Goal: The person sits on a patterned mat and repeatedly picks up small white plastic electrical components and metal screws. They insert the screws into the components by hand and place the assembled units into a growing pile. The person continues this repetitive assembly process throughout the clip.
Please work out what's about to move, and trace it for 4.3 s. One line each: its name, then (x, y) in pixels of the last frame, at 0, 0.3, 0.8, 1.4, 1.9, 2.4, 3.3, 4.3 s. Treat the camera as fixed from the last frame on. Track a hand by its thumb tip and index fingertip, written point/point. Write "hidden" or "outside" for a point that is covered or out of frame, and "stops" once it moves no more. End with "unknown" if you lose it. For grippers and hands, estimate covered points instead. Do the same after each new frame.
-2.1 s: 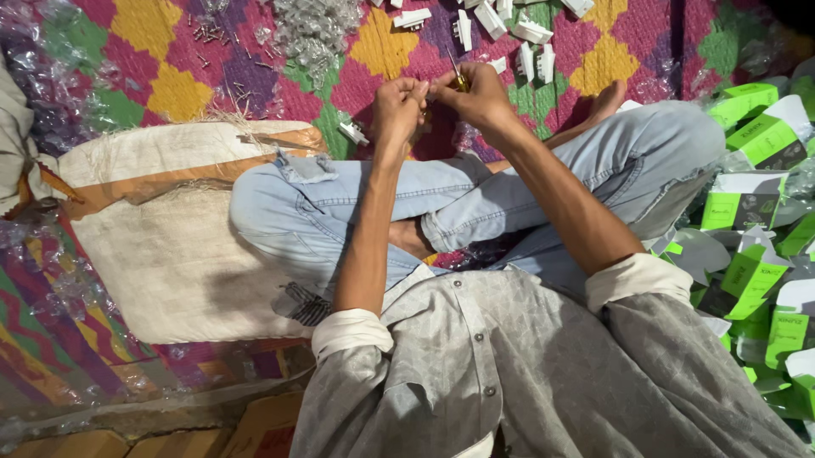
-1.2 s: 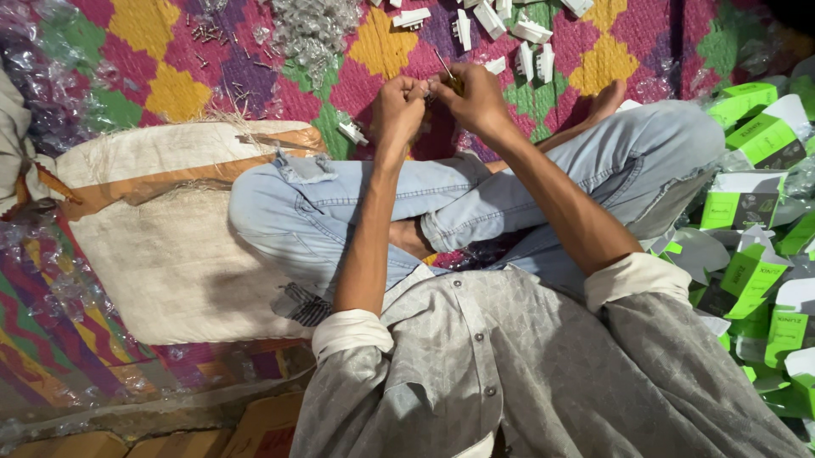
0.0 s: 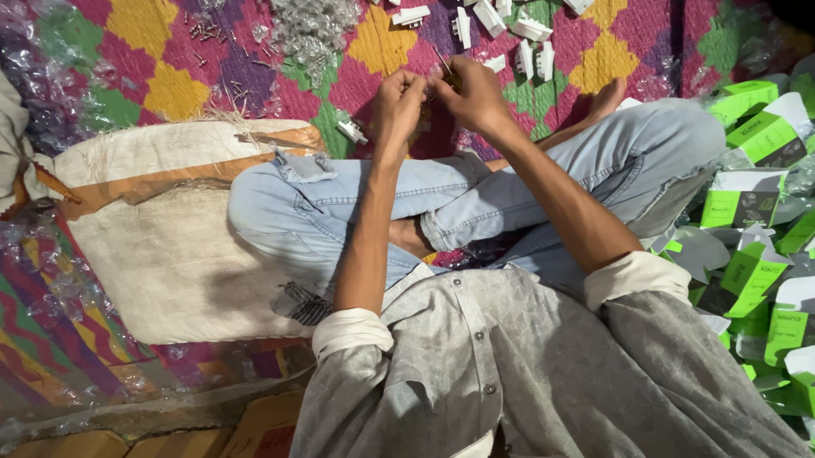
small yellow-handled screwdriver: (448, 73) (448, 72) (472, 51) hidden hidden (451, 58) (448, 55) (462, 53)
small clear plastic screw packet: (428, 83) (429, 79) (417, 59) hidden hidden hidden hidden hidden
left hand: (424, 75)/(426, 87) (423, 68)/(424, 81) (412, 60)/(410, 57) (323, 48)/(254, 36) (312, 56)/(298, 54) (311, 8)/outside outside (324, 22)/(312, 9)
right hand: (432, 77)/(443, 82) (434, 71)/(446, 73) (449, 57)/(446, 50) (466, 75)/(469, 64) (464, 84)/(462, 79) (438, 70)/(440, 66) (437, 65)/(440, 62) (431, 56)/(432, 57)

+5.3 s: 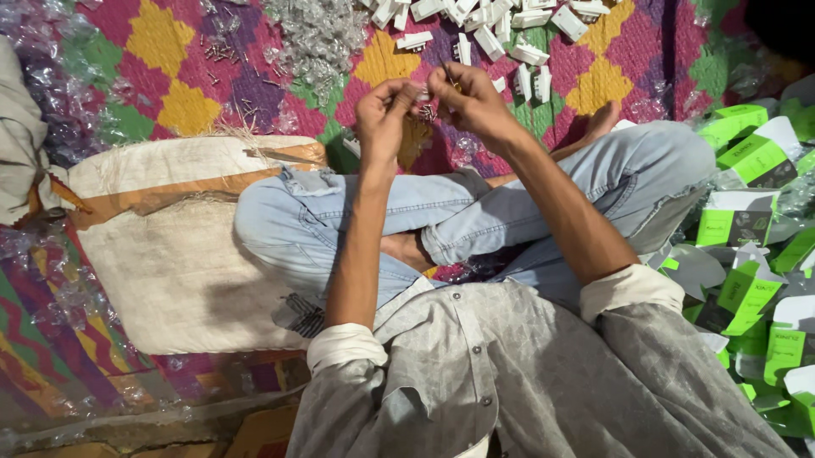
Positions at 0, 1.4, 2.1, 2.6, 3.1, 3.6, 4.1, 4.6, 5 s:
small yellow-handled screwdriver: (455, 83) hidden hidden (460, 82) (456, 84) (454, 87) (450, 93) (444, 102) (448, 95)
small clear plastic screw packet: (423, 93) (415, 84) (400, 82) (413, 78) (422, 99) (418, 97) (410, 100) (406, 104) (412, 96)
left hand: (413, 86)/(416, 85) (403, 87)/(407, 77) (391, 85)/(394, 77) (409, 89)/(403, 81) (423, 100)/(418, 95) (411, 92)/(413, 86) (399, 89)/(406, 88) (393, 89)/(397, 87) (408, 88)/(407, 88)
right hand: (432, 78)/(430, 94) (425, 90)/(428, 85) (449, 68)/(441, 55) (433, 78)/(425, 70) (426, 90)/(426, 92) (425, 82)/(423, 86) (420, 95)/(422, 98) (420, 104)/(417, 110) (416, 97)/(425, 96)

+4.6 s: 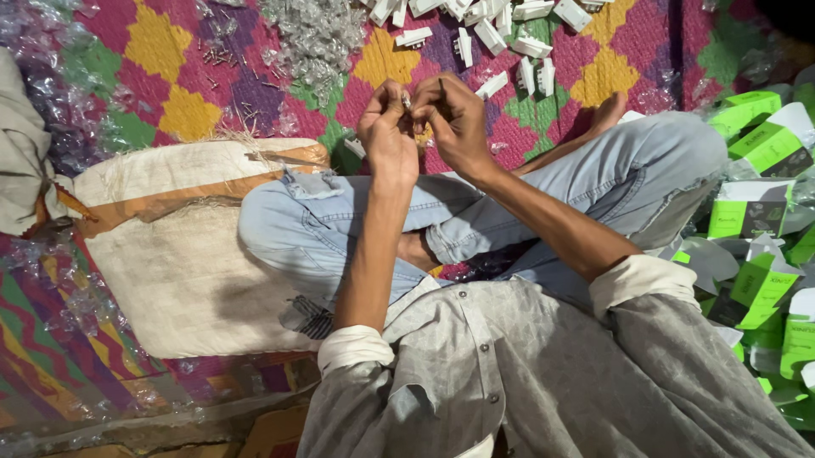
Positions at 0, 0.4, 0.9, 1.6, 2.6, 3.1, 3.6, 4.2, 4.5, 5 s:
small yellow-handled screwdriver: (446, 99) (450, 92) (464, 80) (460, 85) (456, 87) (455, 89) (448, 95) (460, 80) (460, 76) (460, 72)
small clear plastic screw packet: (407, 102) (413, 94) (423, 82) (418, 86) (414, 83) (415, 89) (389, 83) hidden hidden hidden
left hand: (393, 87)/(397, 85) (409, 86)/(407, 86) (419, 89)/(410, 75) (416, 85)/(407, 87) (412, 87)/(406, 90) (415, 94)/(406, 95) (389, 84)/(379, 90) (319, 82)/(285, 64) (331, 57)/(321, 27) (329, 47)/(328, 50)
right hand: (422, 102)/(418, 108) (418, 95)/(427, 94) (433, 81)/(432, 78) (429, 85)/(427, 83) (424, 90)/(423, 87) (424, 91)/(421, 83) (437, 109)/(439, 109) (449, 86)/(445, 78) (445, 80)/(442, 74) (445, 72)/(440, 66)

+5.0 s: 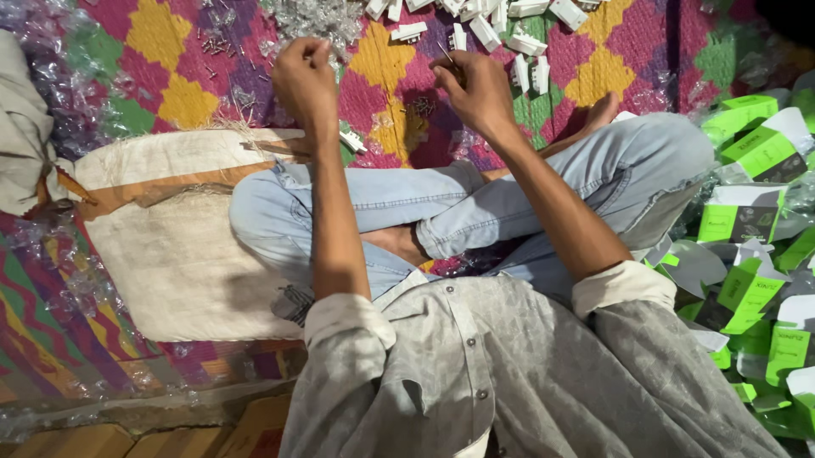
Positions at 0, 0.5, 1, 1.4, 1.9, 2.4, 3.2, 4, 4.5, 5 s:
small yellow-handled screwdriver: (455, 67) (438, 80) (453, 80) (442, 86) (440, 84) (439, 83) (446, 84) stops
small clear plastic screw packet: (334, 57) (406, 96) (415, 82) (407, 92) (408, 91) (392, 87) (406, 83) stops
left hand: (326, 40)/(325, 43) (399, 85)/(398, 85) (411, 87)/(413, 78) (400, 84)/(399, 84) (402, 84)/(398, 87) (384, 79)/(388, 83) (401, 77)/(398, 79) (404, 83)/(403, 82) (410, 83)/(410, 77) (411, 90)/(406, 87)
right hand: (440, 68)/(435, 62) (408, 105)/(407, 84) (420, 89)/(422, 78) (409, 102)/(414, 93) (409, 94)/(408, 88) (413, 89)/(419, 90) (415, 86)/(415, 80) (413, 91)/(419, 89) (420, 79)/(420, 80) (420, 84)/(415, 83)

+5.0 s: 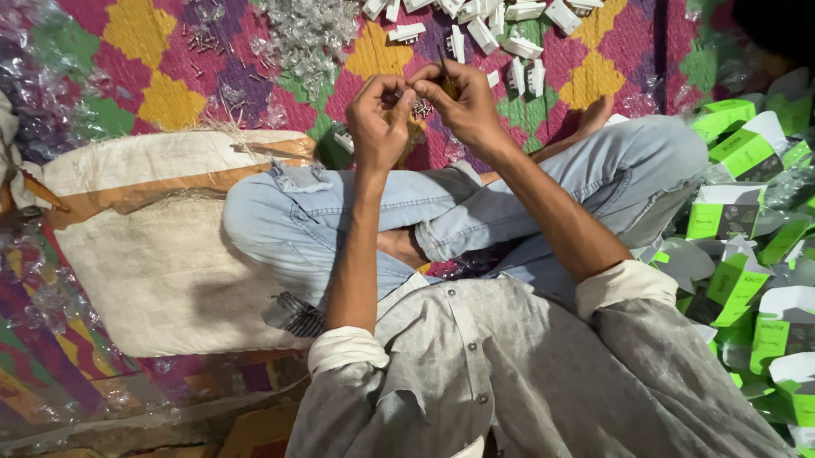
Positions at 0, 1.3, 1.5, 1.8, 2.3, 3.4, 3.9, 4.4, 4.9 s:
small yellow-handled screwdriver: (450, 84) hidden hidden hidden hidden (452, 87) (462, 79) (467, 78) (448, 86)
small clear plastic screw packet: (410, 87) (406, 87) (403, 85) (405, 84) (406, 96) (418, 92) (428, 96) (416, 85) (412, 96)
left hand: (410, 91)/(405, 88) (406, 86)/(403, 76) (400, 84)/(396, 76) (392, 89)/(394, 77) (397, 91)/(397, 80) (413, 94)/(411, 91) (427, 106)/(429, 102) (409, 96)/(413, 83) (410, 97)/(409, 95)
right hand: (419, 85)/(414, 84) (417, 99)/(418, 95) (414, 94)/(413, 95) (418, 90)/(420, 87) (457, 44)/(454, 28) (425, 85)/(427, 90) (439, 78)/(440, 83) (428, 75)/(440, 75) (416, 99)/(413, 77)

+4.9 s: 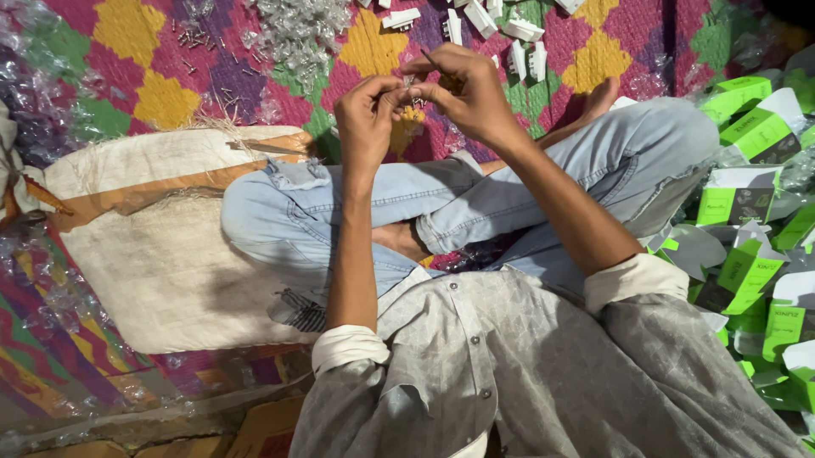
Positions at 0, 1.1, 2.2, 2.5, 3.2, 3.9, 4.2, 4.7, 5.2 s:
small clear plastic screw packet: (407, 87) (380, 72) hidden hidden hidden hidden hidden hidden hidden
small clear plastic screw packet: hidden hidden hidden (354, 56) (396, 92) (405, 79) (408, 79) (404, 68) (401, 71)
left hand: (406, 87)/(405, 85) (375, 76)/(374, 80) (333, 37)/(327, 29) (344, 64)/(352, 47) (390, 78)/(392, 84) (404, 84)/(403, 79) (407, 84)/(403, 86) (402, 81)/(401, 63) (395, 77)/(392, 71)
right hand: (412, 89)/(408, 67) (430, 81)/(429, 77) (433, 63)/(429, 60) (420, 69)/(416, 59) (404, 92)/(404, 83) (411, 70)/(411, 80) (411, 74)/(410, 81) (420, 67)/(418, 62) (414, 73)/(408, 71)

